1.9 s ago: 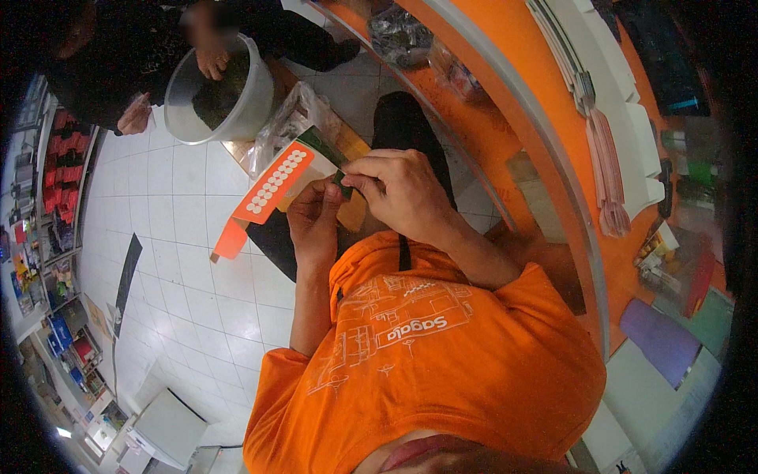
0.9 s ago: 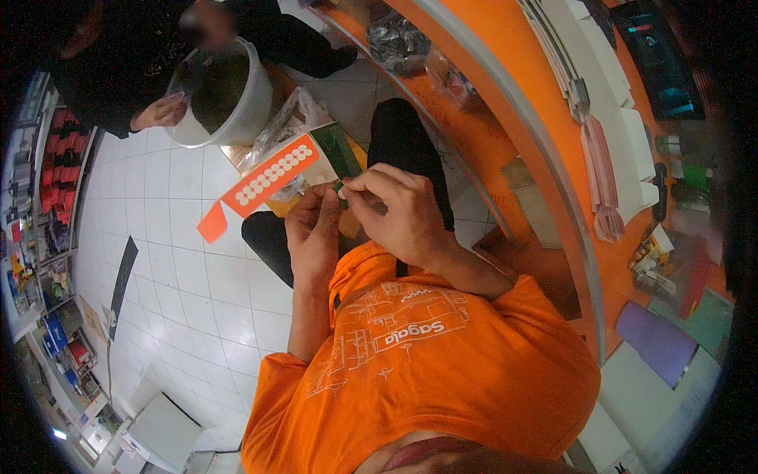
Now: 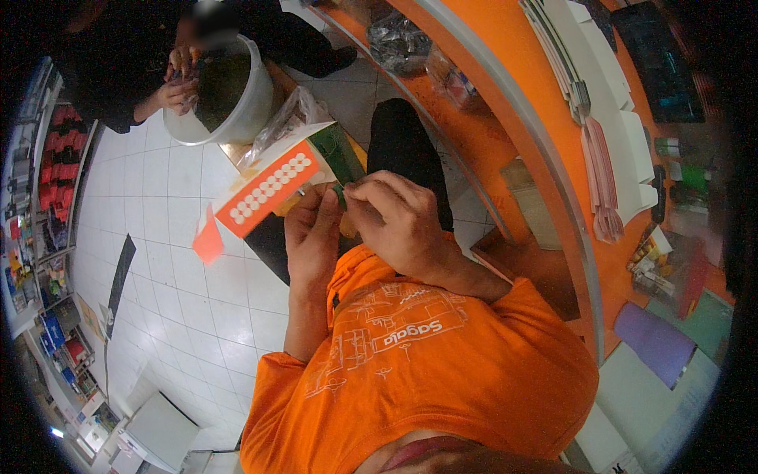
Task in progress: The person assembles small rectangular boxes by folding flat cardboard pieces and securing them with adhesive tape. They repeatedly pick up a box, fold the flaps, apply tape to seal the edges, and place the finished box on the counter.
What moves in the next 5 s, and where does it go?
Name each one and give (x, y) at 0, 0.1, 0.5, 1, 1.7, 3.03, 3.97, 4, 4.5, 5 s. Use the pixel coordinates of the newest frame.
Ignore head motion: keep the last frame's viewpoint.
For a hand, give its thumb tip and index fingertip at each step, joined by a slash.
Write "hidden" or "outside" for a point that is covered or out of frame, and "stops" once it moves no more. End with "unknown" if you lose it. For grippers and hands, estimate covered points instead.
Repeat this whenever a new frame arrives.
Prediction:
orange, green and yellow cardboard food box: (290, 173) (290, 172) (279, 170) (286, 185) (359, 169) (356, 202) (360, 197) (364, 195) (346, 204) (335, 205)
left hand: (330, 192)/(344, 183) (331, 192)/(341, 184) (316, 191)/(319, 185) (321, 199)/(308, 173) (390, 245)/(403, 220) (346, 192)/(341, 184) (364, 196)/(357, 192) (358, 195)/(354, 190) (344, 192)/(339, 185) (357, 209)/(344, 193)
right hand: (354, 197)/(360, 190) (352, 197)/(359, 189) (337, 199)/(336, 193) (333, 223)/(356, 202) (391, 156)/(388, 141) (376, 195)/(374, 181) (383, 192)/(387, 185) (385, 192)/(388, 185) (370, 215)/(376, 203) (362, 214)/(374, 197)

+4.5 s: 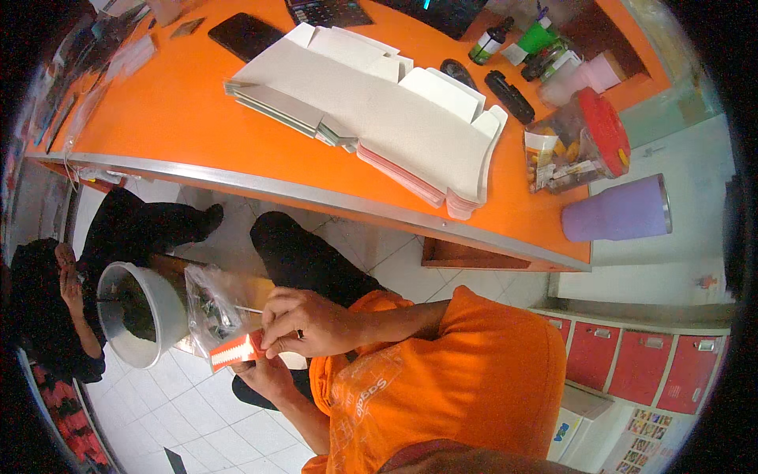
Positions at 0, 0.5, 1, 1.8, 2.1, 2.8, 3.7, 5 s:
orange, green and yellow cardboard food box: (258, 351) (252, 357) (317, 328) (291, 334) (294, 338) (276, 376) (273, 379) (257, 370)
left hand: (256, 339)/(249, 335) (270, 347)/(256, 338) (267, 373)/(245, 354) (318, 365)/(316, 367) (326, 367)/(324, 371) (318, 373)/(326, 373) (317, 370)/(327, 368) (307, 359)/(299, 353)
right hand: (273, 354)/(269, 343) (269, 354)/(268, 337) (271, 298)/(262, 292) (307, 341)/(330, 347) (325, 349)/(342, 350) (322, 359)/(317, 355) (319, 365)/(316, 360) (301, 361)/(303, 357)

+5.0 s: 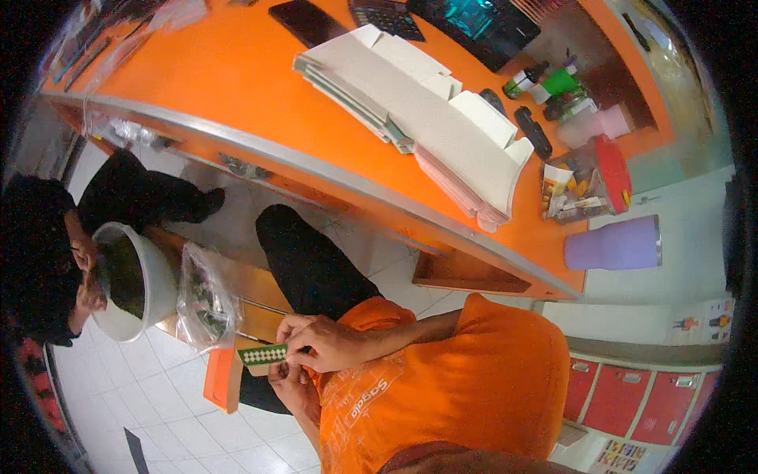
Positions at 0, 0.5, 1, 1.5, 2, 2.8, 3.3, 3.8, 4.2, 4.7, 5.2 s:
orange, green and yellow cardboard food box: (243, 365) (242, 359) (255, 346) (293, 360) (283, 377) (294, 367) (293, 351) (299, 355) (306, 356) stops
left hand: (295, 359)/(287, 353) (285, 359)/(292, 358) (232, 359)/(225, 348) (234, 370)/(224, 344) (236, 354)/(232, 348) (233, 350)/(240, 354) (240, 351)/(250, 348) (280, 367)/(267, 371) (305, 368)/(281, 369) (300, 369)/(276, 357) (307, 361)/(291, 351)
right hand: (293, 358)/(295, 355) (286, 357)/(286, 344) (283, 361)/(251, 330) (268, 334)/(240, 315) (259, 324)/(243, 323) (253, 325)/(251, 326) (263, 313)/(263, 317) (303, 335)/(305, 337) (307, 333)/(300, 326) (315, 339)/(297, 327) (312, 354)/(299, 340)

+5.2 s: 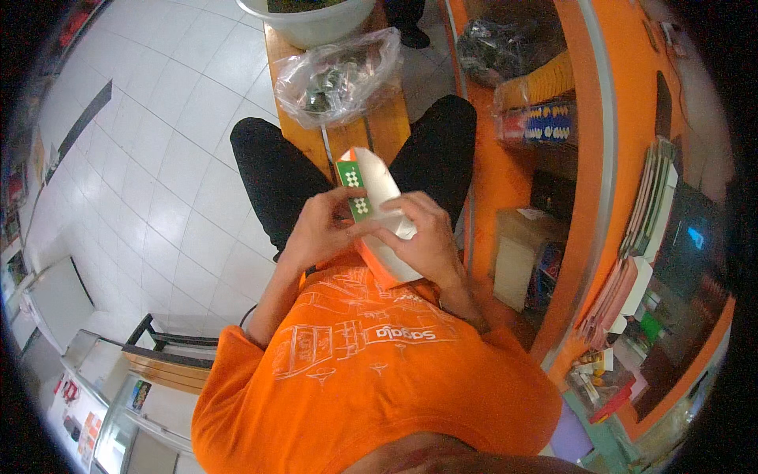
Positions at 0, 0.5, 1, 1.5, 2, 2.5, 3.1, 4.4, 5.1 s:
orange, green and yellow cardboard food box: (377, 219) (370, 214) (382, 238) (377, 159) (351, 165) (363, 134) (627, 61) (629, 44) (629, 44)
left hand: (367, 222)/(363, 198) (359, 219)/(347, 179) (358, 216)/(353, 213) (339, 158)/(336, 136) (340, 162)/(308, 149) (335, 144)/(340, 148) (280, 133)/(276, 124) (259, 122)/(252, 122) (342, 154)/(314, 165)
right hand: (384, 225)/(392, 204) (392, 217)/(391, 191) (401, 208)/(399, 204) (447, 178)/(434, 124) (377, 169)/(371, 160) (420, 164)/(379, 157) (616, 120)/(658, 95) (422, 128)/(441, 106) (570, 303)/(573, 279)

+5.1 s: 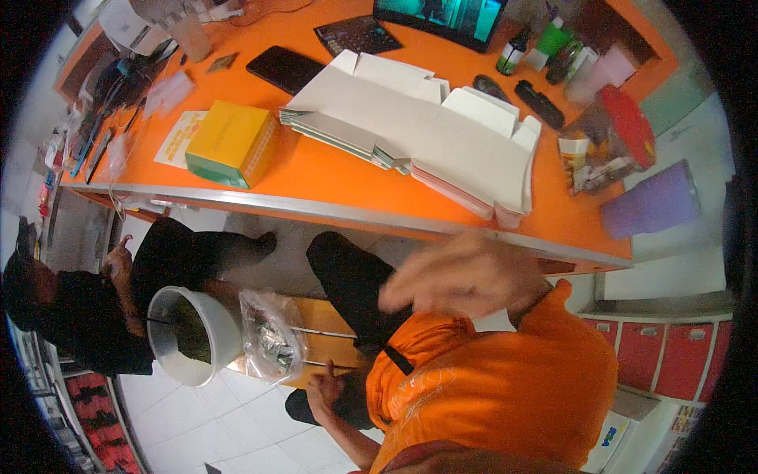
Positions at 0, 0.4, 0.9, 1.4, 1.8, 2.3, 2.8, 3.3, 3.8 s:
printed cardboard box blank: (417, 124) (417, 124) (407, 119) (441, 37) (299, 367) (298, 357) (317, 326) (302, 364) (308, 352)
left hand: (331, 356)/(336, 373) (360, 338)/(370, 353) (361, 343)/(371, 351) (368, 349)/(371, 357) (392, 444)/(361, 432) (320, 371)/(297, 364) (280, 390)/(274, 373) (292, 373)/(292, 364) (324, 346)/(323, 340)
right hand: (422, 305)/(401, 295) (461, 168)/(463, 138) (467, 163)/(461, 134) (531, 67)/(530, 66) (371, 374)/(367, 366) (318, 396)/(315, 363) (315, 360)/(290, 358) (315, 356)/(307, 348) (341, 336)/(339, 329)

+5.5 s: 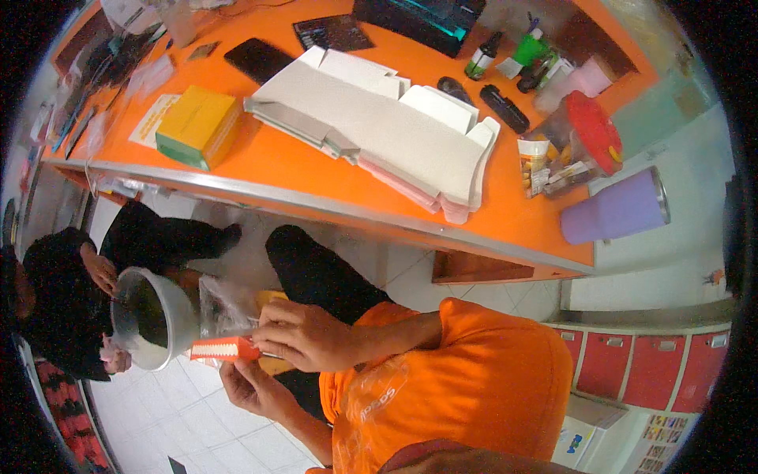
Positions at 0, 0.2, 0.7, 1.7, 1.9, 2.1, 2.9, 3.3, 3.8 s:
printed cardboard box blank: (233, 348) (242, 353) (250, 355) (235, 346) (238, 340) (243, 353) (236, 367) (250, 370) (242, 348)
left hand: (240, 359)/(242, 354) (253, 357)/(252, 353) (267, 351)/(264, 343) (235, 363)/(224, 353) (243, 366)/(225, 354) (248, 372)/(228, 356) (310, 375)/(267, 342) (291, 353)/(266, 327) (287, 343)/(255, 342)
right hand: (266, 350)/(262, 340) (274, 345)/(271, 340) (283, 342)/(277, 333) (263, 376)/(253, 368) (256, 379)/(249, 372) (262, 389)/(256, 383) (258, 369)/(252, 341) (281, 352)/(252, 315) (265, 320)/(265, 311)

